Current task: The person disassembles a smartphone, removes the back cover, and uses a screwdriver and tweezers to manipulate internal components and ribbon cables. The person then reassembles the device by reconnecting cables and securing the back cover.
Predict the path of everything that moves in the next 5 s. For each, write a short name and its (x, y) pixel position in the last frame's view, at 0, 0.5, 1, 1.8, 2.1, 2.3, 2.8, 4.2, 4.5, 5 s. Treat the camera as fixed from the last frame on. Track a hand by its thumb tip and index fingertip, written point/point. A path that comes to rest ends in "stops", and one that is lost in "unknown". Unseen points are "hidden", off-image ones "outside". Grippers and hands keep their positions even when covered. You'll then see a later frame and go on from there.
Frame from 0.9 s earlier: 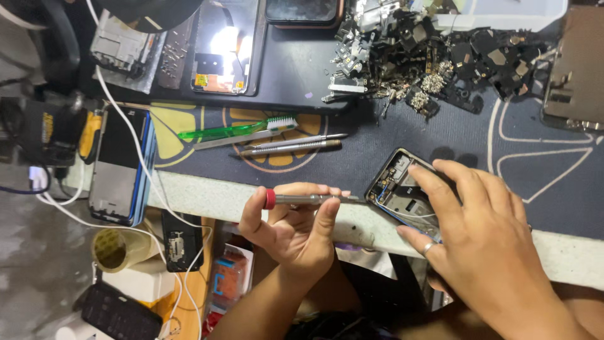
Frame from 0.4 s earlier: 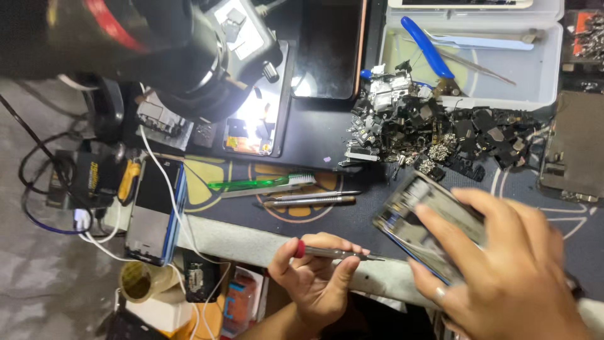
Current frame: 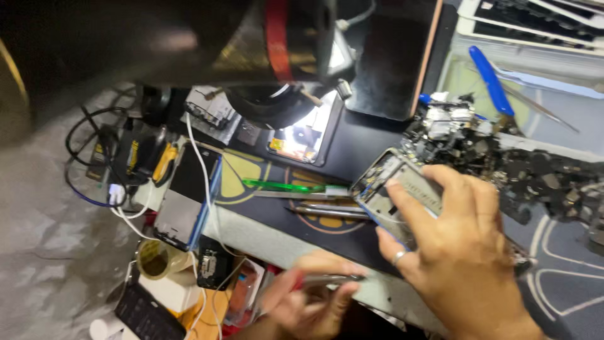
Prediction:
silver screwdriver with red cap: (327, 279) (323, 176) (308, 167) (322, 173) (321, 174) (319, 174) (317, 173) (320, 167) (320, 169) (333, 175)
opened smartphone chassis: (434, 220) (424, 214) (421, 210) (422, 211) (419, 213) (419, 214) (421, 212) (428, 204) stops
left hand: (345, 280)/(297, 267) (336, 179)/(296, 167) (330, 174)/(287, 151) (340, 181)/(282, 169) (339, 180)/(281, 168) (337, 179)/(277, 167) (328, 178)/(275, 160) (335, 174)/(284, 160) (334, 175)/(283, 161) (347, 187)/(298, 164)
right hand: (381, 234)/(393, 186) (371, 224)/(381, 179) (372, 222)/(380, 177) (372, 222)/(380, 177) (370, 222)/(380, 179) (370, 222)/(379, 179) (370, 223)/(380, 178) (384, 210)/(394, 168) stops

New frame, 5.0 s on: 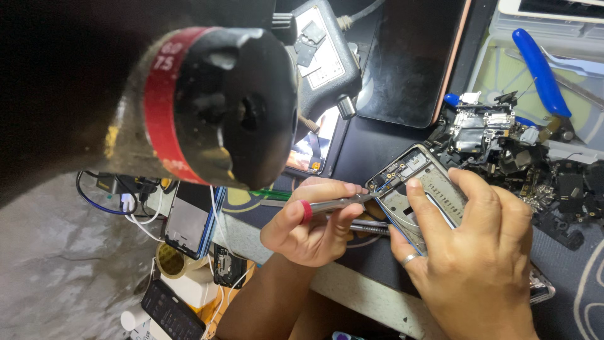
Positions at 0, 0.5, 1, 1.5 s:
silver screwdriver with red cap: (338, 203) (341, 207) (339, 212) (282, 222)
opened smartphone chassis: (454, 231) (454, 231) (453, 231) (467, 236)
left hand: (356, 211)/(294, 198) (357, 209)/(300, 205) (358, 211)/(293, 210) (301, 224)/(242, 205)
right hand: (400, 231)/(412, 186) (400, 230)/(412, 187) (398, 229)/(413, 184) (411, 247)/(437, 196)

